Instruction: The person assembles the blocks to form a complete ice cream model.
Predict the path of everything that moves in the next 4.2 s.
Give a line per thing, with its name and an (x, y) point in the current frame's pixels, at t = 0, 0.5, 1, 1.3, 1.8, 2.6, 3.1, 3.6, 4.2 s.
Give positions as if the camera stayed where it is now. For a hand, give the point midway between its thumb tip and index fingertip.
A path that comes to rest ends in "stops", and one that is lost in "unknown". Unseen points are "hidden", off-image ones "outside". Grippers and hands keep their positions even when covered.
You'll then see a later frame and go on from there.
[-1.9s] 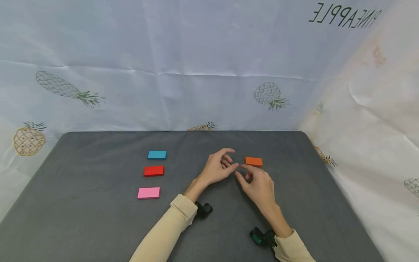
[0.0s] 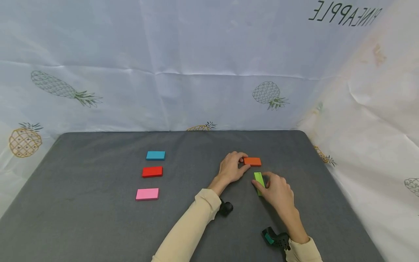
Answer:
orange block: (252, 162) (252, 161) (251, 162) (250, 163) (248, 165) (229, 170) (218, 177) (210, 180) (209, 182)
long lime green block: (260, 183) (260, 183) (258, 183) (258, 183) (256, 183) (243, 187) (231, 194) (218, 204) (215, 205)
left hand: (250, 162) (251, 162) (250, 163) (248, 163) (247, 167) (227, 172) (215, 181) (207, 184) (206, 186)
right hand: (259, 181) (259, 181) (258, 181) (257, 181) (254, 180) (242, 184) (229, 192) (214, 202) (211, 203)

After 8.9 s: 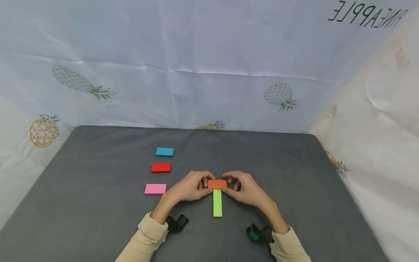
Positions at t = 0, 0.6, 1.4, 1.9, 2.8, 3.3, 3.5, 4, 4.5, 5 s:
left hand: (213, 189) (213, 189) (210, 190) (192, 185) (156, 182) (150, 189) (150, 191) stops

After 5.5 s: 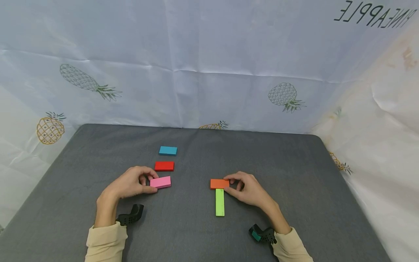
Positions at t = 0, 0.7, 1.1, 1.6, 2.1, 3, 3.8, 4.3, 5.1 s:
pink block: (160, 183) (169, 173) (179, 168) (190, 166) (201, 168) (203, 173) (204, 174) (206, 173) (213, 173)
left hand: (155, 188) (162, 179) (173, 173) (185, 170) (196, 171) (198, 176) (193, 176) (195, 176) (204, 175)

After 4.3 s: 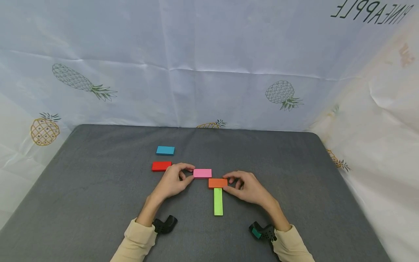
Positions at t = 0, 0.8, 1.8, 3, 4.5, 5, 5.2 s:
pink block: (202, 173) (210, 173) (216, 173) stops
left hand: (193, 176) (202, 175) (207, 175) stops

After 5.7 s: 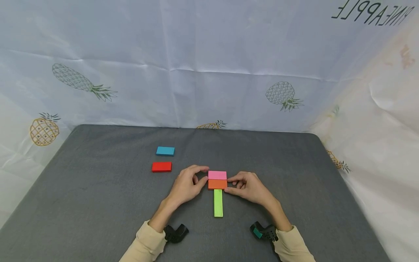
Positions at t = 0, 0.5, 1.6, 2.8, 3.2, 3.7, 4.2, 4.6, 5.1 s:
left hand: (207, 176) (190, 164) (164, 162) (157, 168) (157, 168) (158, 168) (160, 167) (161, 166) (164, 166)

